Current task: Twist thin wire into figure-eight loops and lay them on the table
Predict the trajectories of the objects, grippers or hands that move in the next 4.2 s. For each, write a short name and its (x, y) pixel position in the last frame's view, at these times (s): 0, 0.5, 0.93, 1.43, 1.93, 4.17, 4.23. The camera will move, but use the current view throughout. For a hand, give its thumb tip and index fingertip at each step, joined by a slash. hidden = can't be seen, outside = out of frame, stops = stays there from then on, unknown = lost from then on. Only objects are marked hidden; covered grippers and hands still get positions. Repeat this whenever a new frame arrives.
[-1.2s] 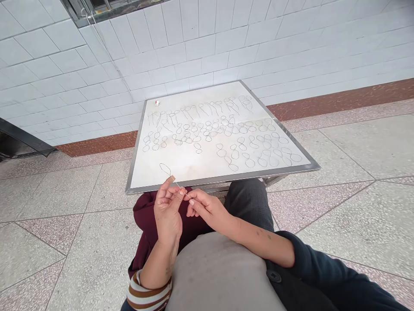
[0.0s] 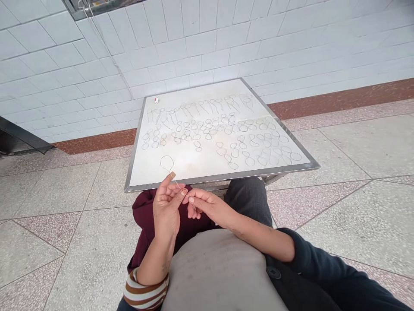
thin wire loop with tail: (171, 172) (166, 174) (161, 175) (159, 177) (157, 178) (140, 165) (140, 165)
left hand: (185, 190)/(173, 174) (181, 189)/(167, 176) (177, 187)/(166, 176) (174, 187)/(161, 177) (173, 184)/(162, 178) unknown
right hand: (190, 197)/(184, 204) (189, 199)/(190, 203) (188, 202)/(187, 207) (189, 201)/(189, 206) (186, 197)/(186, 199) (198, 196)/(196, 199) (199, 184)/(198, 187)

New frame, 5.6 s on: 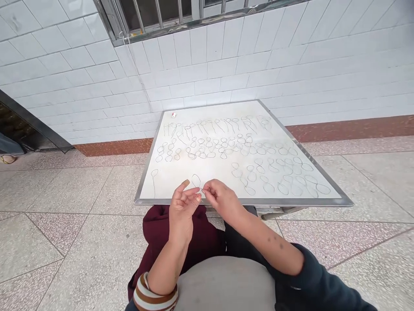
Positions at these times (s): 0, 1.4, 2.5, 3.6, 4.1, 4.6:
thin wire loop with tail: (198, 186) (190, 209) (191, 210) (188, 201) (191, 198) (191, 201)
left hand: (199, 196)/(189, 182) (188, 208)/(177, 194) (191, 209)/(180, 195) (187, 204)/(173, 189) (189, 206)/(174, 191) (190, 209)/(179, 193)
right hand: (205, 192)/(205, 193) (206, 219)/(206, 218) (191, 242)/(195, 243) (190, 221)/(186, 208) (200, 213)/(198, 200) (202, 214)/(194, 204)

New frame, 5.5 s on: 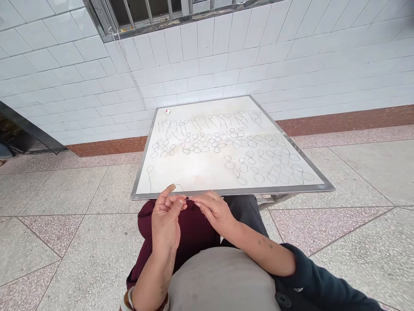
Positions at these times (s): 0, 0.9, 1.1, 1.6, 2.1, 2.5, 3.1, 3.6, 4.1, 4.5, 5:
thin wire loop with tail: (183, 196) (192, 199) (193, 200) (193, 201) (189, 201) (188, 203) (186, 206) (177, 198) (189, 197) (166, 192) (185, 201)
left hand: (182, 198)/(174, 187) (202, 207)/(192, 190) (203, 207)/(193, 189) (201, 207)/(192, 193) (192, 202)/(185, 187) (191, 200)/(185, 187) (189, 202)/(185, 189) (178, 196)/(173, 182) (191, 197)/(185, 183) (172, 193)/(163, 179) (186, 197)/(178, 183)
right hand: (200, 203)/(190, 200) (202, 202)/(189, 194) (199, 207)/(187, 195) (199, 204)/(188, 195) (201, 210)/(190, 207) (200, 212)/(188, 205) (207, 218)/(193, 208) (222, 216)/(210, 211) (200, 206)/(193, 205) (226, 206)/(219, 208) (216, 213)/(210, 212)

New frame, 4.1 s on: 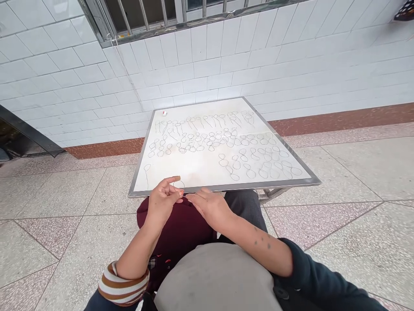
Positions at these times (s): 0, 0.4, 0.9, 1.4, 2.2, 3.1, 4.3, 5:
thin wire loop with tail: (182, 192) (161, 187) (180, 195) (191, 194) (186, 185) (172, 204) (202, 209) (199, 209)
left hand: (184, 191)/(179, 179) (166, 187)/(158, 175) (180, 190)/(173, 179) (193, 191)/(188, 179) (183, 187)/(175, 179) (177, 197)/(181, 195) (201, 223)/(208, 225) (200, 213)/(206, 220)
right hand: (193, 200)/(187, 199) (218, 199)/(212, 202) (208, 205)/(203, 205) (214, 210)/(212, 209) (196, 196)/(194, 198) (191, 203)/(186, 196) (200, 196)/(201, 203) (196, 204)/(197, 210)

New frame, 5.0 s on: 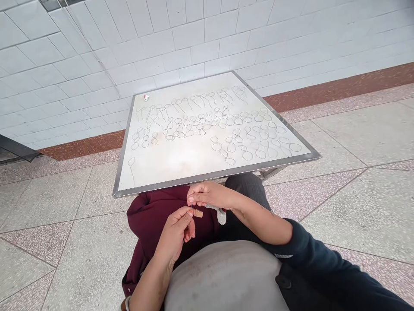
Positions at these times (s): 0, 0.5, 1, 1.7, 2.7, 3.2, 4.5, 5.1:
thin wire loop with tail: (191, 206) (185, 200) (174, 195) (143, 172) (137, 163) stops
thin looped wire: (227, 158) (227, 158) (227, 158) (227, 158) (227, 158) (227, 158) (202, 179) (195, 186)
left hand: (193, 209)/(201, 215) (187, 208)/(196, 210) (181, 211)/(191, 212) (144, 185)/(146, 180) (148, 183)/(145, 175) (179, 200)/(181, 190) (201, 185)/(191, 170) (193, 189)/(182, 176)
right hand: (187, 200)/(190, 206) (184, 190)/(184, 193) (172, 175)/(169, 179) (150, 163)/(148, 161) (158, 169)/(152, 170) (214, 169)/(211, 168) (221, 187)/(214, 186) (208, 200)/(197, 197)

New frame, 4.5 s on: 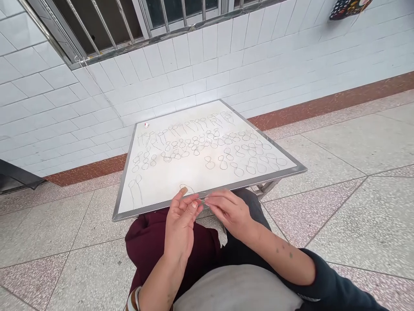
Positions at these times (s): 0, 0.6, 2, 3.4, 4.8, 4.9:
thin looped wire: (196, 197) (190, 204) (174, 209) (164, 208) (199, 236) (200, 237)
left hand: (194, 203)/(186, 189) (187, 206)/(177, 195) (166, 204)/(156, 197) (162, 210)/(152, 200) (193, 220)/(189, 206) (194, 218)/(189, 206)
right hand: (212, 203)/(205, 203) (202, 217)/(190, 215) (199, 206)/(200, 207) (190, 227)/(173, 218) (191, 206)/(183, 208) (191, 206)/(184, 208)

